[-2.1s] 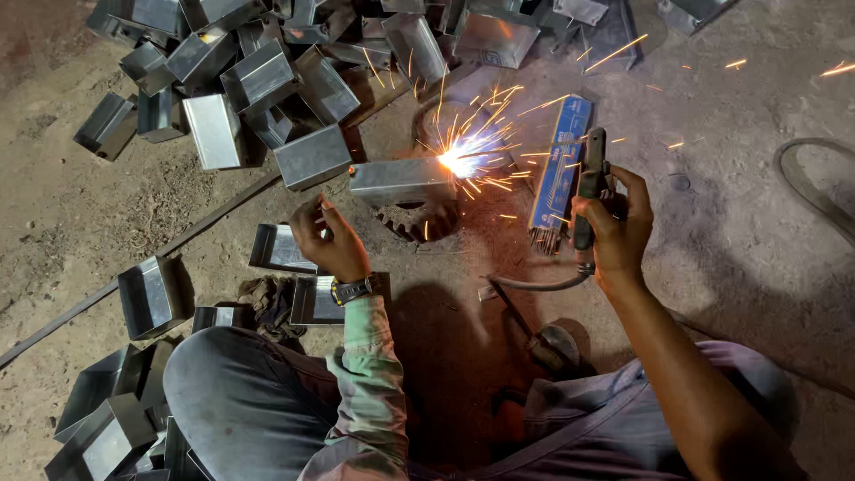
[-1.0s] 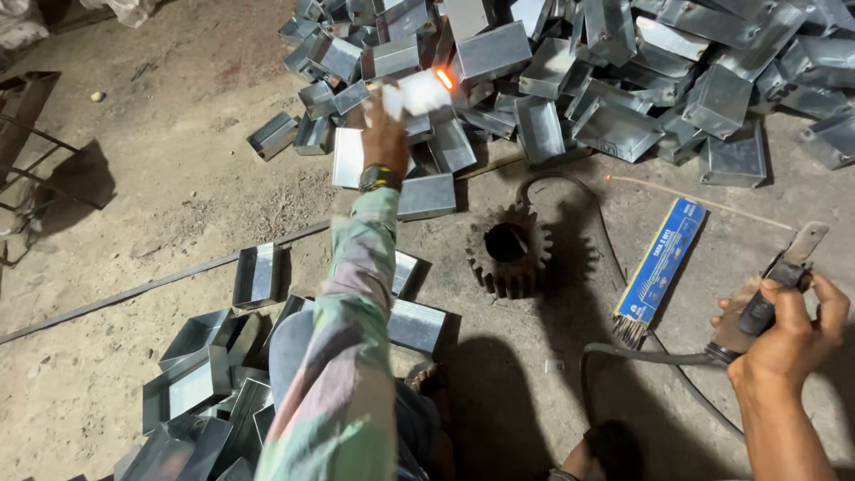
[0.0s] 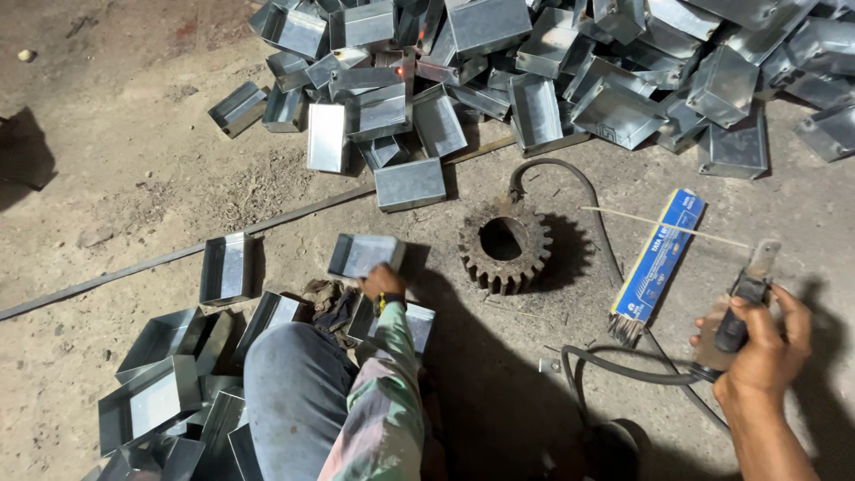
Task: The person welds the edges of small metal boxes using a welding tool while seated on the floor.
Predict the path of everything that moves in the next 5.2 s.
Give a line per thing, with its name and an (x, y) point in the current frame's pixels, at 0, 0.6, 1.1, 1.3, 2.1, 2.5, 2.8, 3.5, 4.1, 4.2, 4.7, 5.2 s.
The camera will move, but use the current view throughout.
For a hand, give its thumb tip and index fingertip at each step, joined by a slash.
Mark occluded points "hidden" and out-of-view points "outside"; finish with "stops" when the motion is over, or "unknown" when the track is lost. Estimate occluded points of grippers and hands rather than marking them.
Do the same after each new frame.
welding electrode holder with rod: (741, 307) (748, 319) (703, 318) (697, 314) (695, 310) (692, 311) (690, 309) (748, 310) (749, 313) (745, 314) (727, 318) (718, 312)
small open metal box: (365, 257) (487, 232) (494, 232) (494, 232) (494, 232) (494, 232) (494, 232) (483, 225) (510, 237) stops
left hand: (387, 268)/(387, 269) (529, 250)/(519, 246) (457, 266)/(446, 260) (416, 266)/(406, 262) (402, 263)/(391, 261) (407, 262)/(390, 261) (403, 263)/(394, 263) (454, 228)/(449, 228) (519, 215)/(517, 209) (525, 221)/(525, 215) (448, 235)/(447, 230) (432, 246)/(430, 241)
right hand: (739, 303)/(768, 285) (744, 317)/(778, 293) (696, 321)/(728, 294) (689, 320)/(719, 292) (686, 325)/(714, 295) (686, 326)/(713, 294) (680, 324)/(710, 295) (737, 321)/(769, 296) (740, 317)/(772, 295) (734, 319)/(766, 296) (719, 324)/(748, 299) (709, 320)/(740, 294)

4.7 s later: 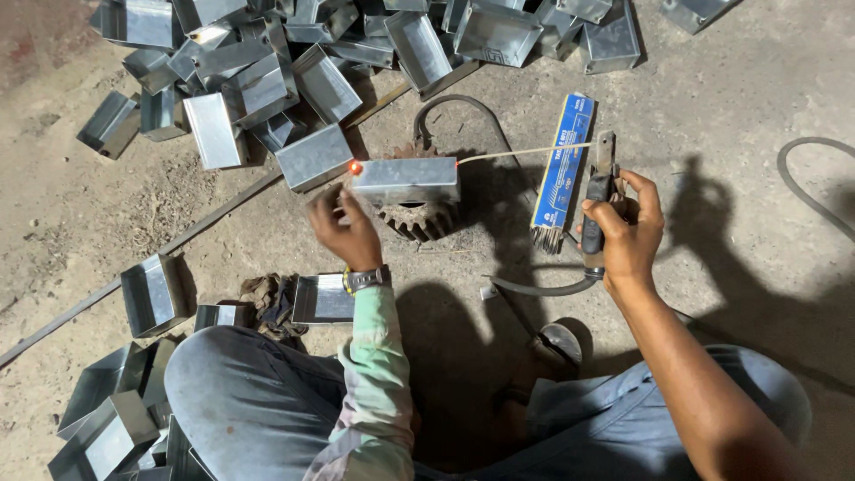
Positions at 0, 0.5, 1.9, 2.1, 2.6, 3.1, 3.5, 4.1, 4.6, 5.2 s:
welding electrode holder with rod: (597, 196) (589, 193) (634, 179) (628, 179) (598, 190) (593, 190) (582, 192) (580, 193) (577, 191) (610, 181)
small open metal box: (405, 180) (405, 180) (415, 175) (422, 178) (411, 198) (400, 168) stops
left hand: (342, 193)/(341, 188) (319, 207)/(319, 203) (415, 184)/(395, 143) (413, 194)/(410, 163) (404, 171)/(407, 181) (390, 160)/(386, 160) (348, 227)/(336, 228) (333, 231)/(320, 235) (339, 230)/(328, 234) (377, 153)/(366, 145)
right hand: (591, 204)/(612, 174) (582, 203)/(604, 172) (623, 188)/(649, 160) (619, 189)/(643, 162) (590, 197)/(614, 167) (586, 199)/(608, 168) (576, 203)/(598, 172) (571, 205)/(594, 173) (569, 206)/(592, 174) (597, 193)/(622, 165)

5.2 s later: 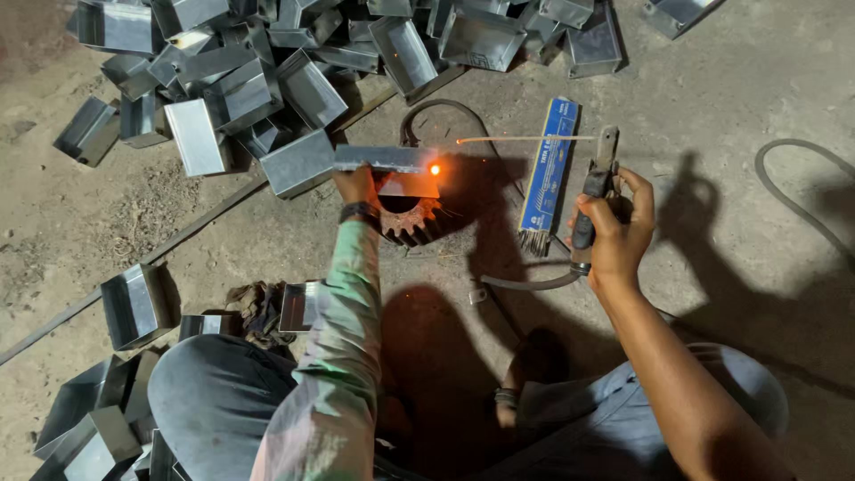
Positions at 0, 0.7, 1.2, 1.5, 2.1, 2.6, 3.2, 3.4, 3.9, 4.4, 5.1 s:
welding electrode holder with rod: (594, 187) (575, 197) (568, 197) (569, 198) (569, 196) (565, 197) (564, 198) (569, 195) (572, 195) (548, 206) (547, 207)
small open metal box: (387, 170) (404, 187) (391, 193) stops
left hand: (364, 159)/(352, 151) (379, 171)/(375, 158) (297, 208)/(295, 203) (297, 206)/(293, 199) (309, 204)/(308, 200) (312, 204)/(310, 199) (309, 205)/(307, 203) (309, 204)/(309, 200) (330, 204)/(328, 202) (543, 324)/(529, 276) (543, 331)/(539, 279)
right hand: (582, 199)/(606, 170) (569, 207)/(590, 178) (560, 209)/(582, 179) (564, 212)/(582, 180) (559, 209)/(585, 177) (557, 208)/(580, 179) (553, 210)/(575, 181) (559, 207)/(584, 175) (565, 206)/(586, 176) (532, 228)/(573, 188) (529, 226)/(568, 184)

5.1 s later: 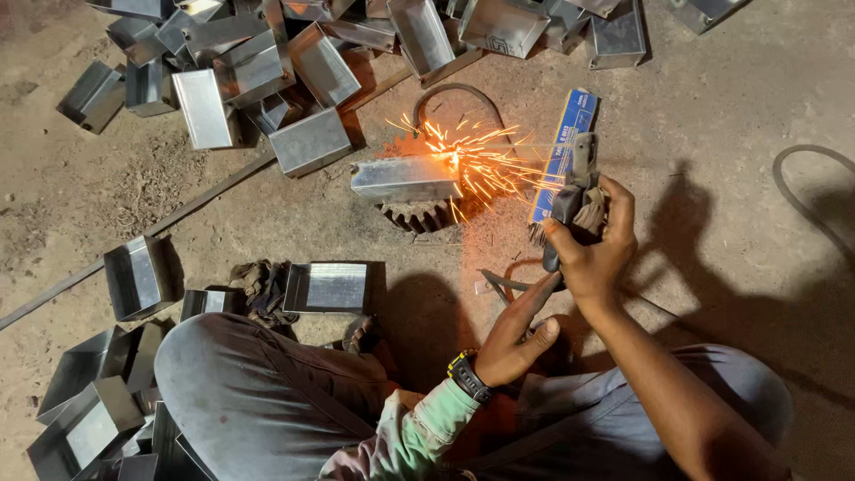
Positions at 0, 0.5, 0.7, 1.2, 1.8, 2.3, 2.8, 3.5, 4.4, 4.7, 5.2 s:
welding electrode holder with rod: (569, 200) (564, 201) (566, 201) (562, 203) (574, 200) (570, 197) (558, 202) (561, 202) (552, 204) stops
right hand: (549, 219)/(593, 178) (548, 220)/(587, 181) (555, 225)/(588, 182) (545, 221)/(586, 182) (565, 211)/(593, 184) (554, 217)/(599, 179) (540, 225)/(583, 180) (541, 225)/(590, 179) (540, 231)/(576, 183) (533, 228)/(582, 183) (533, 229)/(574, 183)

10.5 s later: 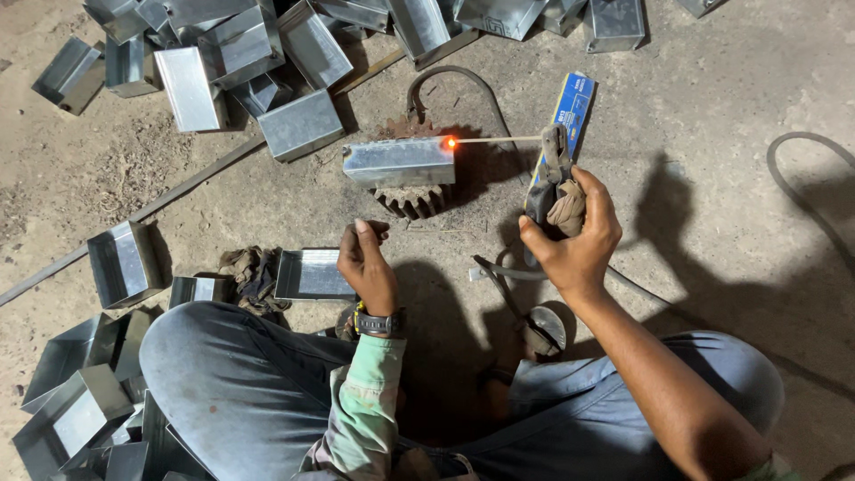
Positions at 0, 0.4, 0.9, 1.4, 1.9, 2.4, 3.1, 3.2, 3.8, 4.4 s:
welding electrode holder with rod: (545, 191) (543, 193) (553, 189) (583, 172) (715, 139) (734, 141) (706, 156) (694, 154) (618, 177) (576, 185)
small open metal box: (398, 162) (398, 162) (398, 162) (404, 161) (414, 145) (444, 146) outside outside stops
small open metal box: (315, 274) (315, 274) (315, 274) (315, 274) (315, 274) (315, 274) (315, 274) (315, 274) (298, 280) (287, 237)
left hand: (360, 225)/(381, 228) (353, 224)/(376, 227) (362, 223)/(383, 228) (420, 200)/(410, 189) (396, 161)/(403, 132) (404, 173)/(380, 133) (244, 57)/outside (287, 101)/(230, 65) (355, 227)/(354, 222) (312, 206)/(327, 214)
right hand: (526, 218)/(574, 171) (523, 217)/(571, 171) (533, 214)/(577, 167) (556, 193)/(614, 151) (691, 161)/(751, 130) (711, 157)/(771, 131) (699, 153)/(720, 139) (684, 163)/(719, 142) (607, 183)/(643, 162) (563, 196)/(603, 168)

